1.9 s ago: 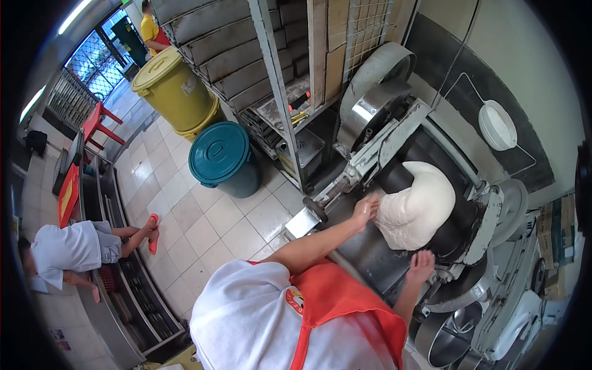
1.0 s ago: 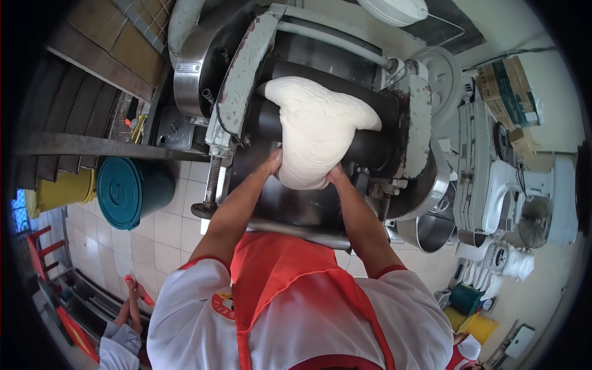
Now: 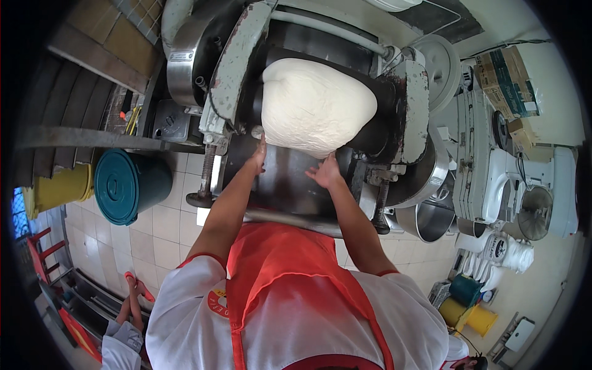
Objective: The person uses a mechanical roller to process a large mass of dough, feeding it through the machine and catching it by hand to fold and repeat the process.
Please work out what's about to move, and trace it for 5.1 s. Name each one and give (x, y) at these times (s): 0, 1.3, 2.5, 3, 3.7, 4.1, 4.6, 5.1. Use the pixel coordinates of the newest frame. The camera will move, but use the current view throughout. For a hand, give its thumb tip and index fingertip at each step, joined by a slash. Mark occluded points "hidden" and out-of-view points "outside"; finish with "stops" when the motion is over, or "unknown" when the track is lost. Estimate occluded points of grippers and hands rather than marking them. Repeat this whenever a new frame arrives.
large mass of white dough: (314, 106) (319, 117) (314, 123) (318, 107) (323, 109) (320, 116) (314, 112) (329, 108)
left hand: (266, 137)/(267, 146) (249, 145)/(258, 150) (289, 131)/(295, 121) (279, 126)/(277, 125) (274, 129)/(263, 128) (297, 133)/(303, 128) (247, 136)/(252, 137) (282, 117)/(280, 114)
right hand: (330, 149)/(319, 155) (353, 170)/(340, 167) (369, 148)/(357, 131) (331, 141)/(325, 140) (331, 133)/(325, 129) (323, 128)/(312, 121) (338, 149)/(337, 149) (337, 135)/(336, 132)

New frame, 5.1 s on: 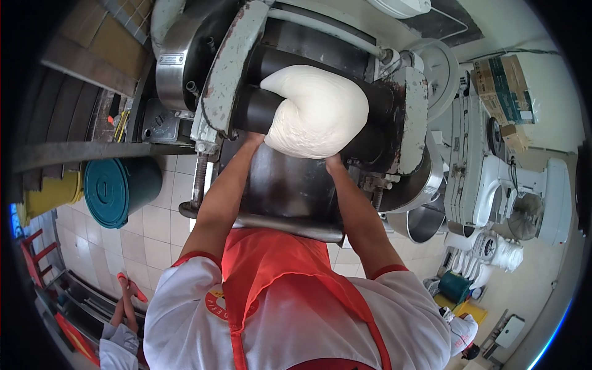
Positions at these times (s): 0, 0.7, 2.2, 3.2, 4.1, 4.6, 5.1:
large mass of white dough: (317, 112) (304, 125) (305, 113) (304, 120) (307, 121) (307, 120) (318, 123)
left hand: (271, 122)/(268, 118) (275, 128)/(280, 126) (284, 142)/(291, 138) (277, 136)/(284, 134) (283, 131)/(288, 128) (294, 143)/(293, 139) (331, 87)/(316, 67)
right hand: (326, 139)/(325, 135) (307, 135)/(299, 131) (308, 143)/(301, 140) (312, 136)/(301, 133) (315, 141)/(302, 140) (327, 136)/(337, 132) (338, 77)/(342, 75)

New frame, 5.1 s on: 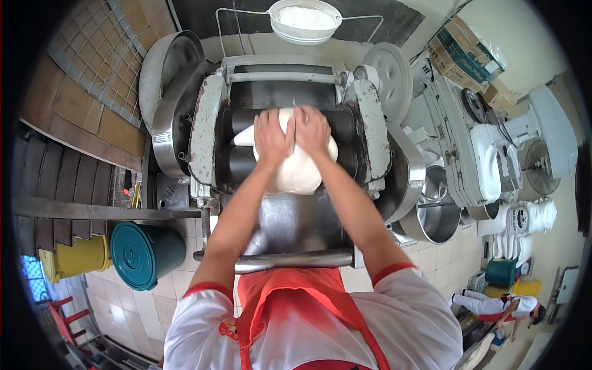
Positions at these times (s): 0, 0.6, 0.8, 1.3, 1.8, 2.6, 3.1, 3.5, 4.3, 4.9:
large mass of white dough: (293, 155) (289, 156) (289, 164) (286, 154) (290, 171) (284, 166) (284, 162) (286, 157) stops
left hand: (293, 121)/(277, 108) (293, 147)/(286, 132) (291, 118)/(284, 106) (247, 199)/(261, 207) (273, 169)/(284, 174) (269, 173)/(273, 176) (270, 186)/(270, 185) (263, 172)/(277, 169) (261, 204)/(269, 215) (278, 175)/(279, 174)
right hand: (297, 111)/(303, 108) (299, 144)/(301, 133) (299, 115)/(304, 112) (321, 206)/(313, 211) (301, 171)/(295, 169) (303, 175)/(292, 179) (313, 183)/(312, 187) (307, 171)/(295, 169) (315, 197)/(313, 206) (299, 177)/(296, 176)

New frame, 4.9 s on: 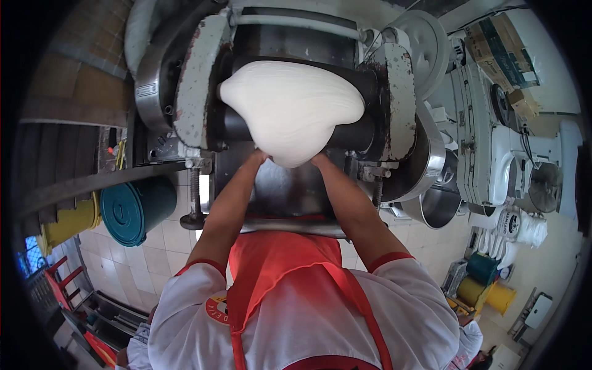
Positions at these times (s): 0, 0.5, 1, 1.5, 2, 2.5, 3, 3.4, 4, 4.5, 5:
large mass of white dough: (290, 109) (298, 112) (303, 107) (305, 109) (297, 115) (284, 139) (302, 104) (303, 99) (282, 130) (306, 102) (304, 108)
left hand: (278, 132)/(279, 130) (273, 134)/(282, 131) (256, 160)/(261, 162) (282, 124)/(283, 125) (277, 130)/(285, 133) (269, 129)/(267, 116) (254, 139)/(257, 148) (273, 132)/(279, 131) (264, 149)/(259, 124) (253, 142)/(253, 153) (279, 136)/(284, 138)
right hand: (302, 136)/(299, 133) (323, 133)/(311, 126) (325, 173)/(322, 173) (317, 135)/(313, 133) (310, 135)/(298, 131) (333, 132)/(322, 118) (320, 157)/(316, 164) (315, 129)/(308, 125) (336, 131)/(320, 120) (323, 149)/(318, 159) (309, 134)/(302, 131)

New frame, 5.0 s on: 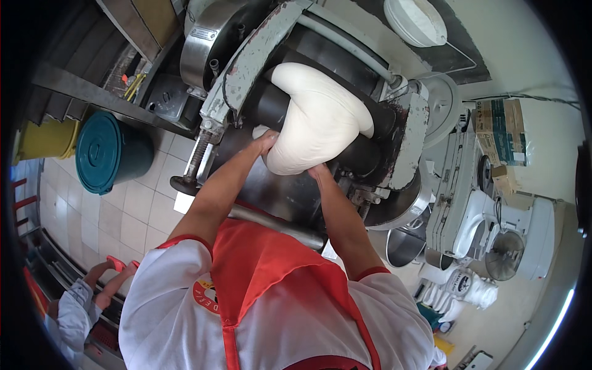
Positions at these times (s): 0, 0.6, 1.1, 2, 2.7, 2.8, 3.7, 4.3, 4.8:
large mass of white dough: (317, 118) (312, 129) (319, 117) (316, 123) (311, 116) (311, 124) (306, 132) (303, 71) (323, 88)
left hand: (287, 136)/(289, 139) (266, 127)/(266, 117) (278, 127)/(266, 129) (288, 129)/(294, 128) (280, 158)/(279, 132) (285, 160)/(284, 142) (287, 150)/(287, 152) (294, 138)/(301, 144) (274, 97)/(287, 97)
right hand: (313, 144)/(306, 140) (353, 167)/(345, 154) (315, 151)/(317, 154) (336, 143)/(324, 134) (296, 164)/(304, 145) (292, 169)/(298, 147) (277, 181)/(276, 174) (302, 70)/(307, 80) (309, 98)/(325, 81)

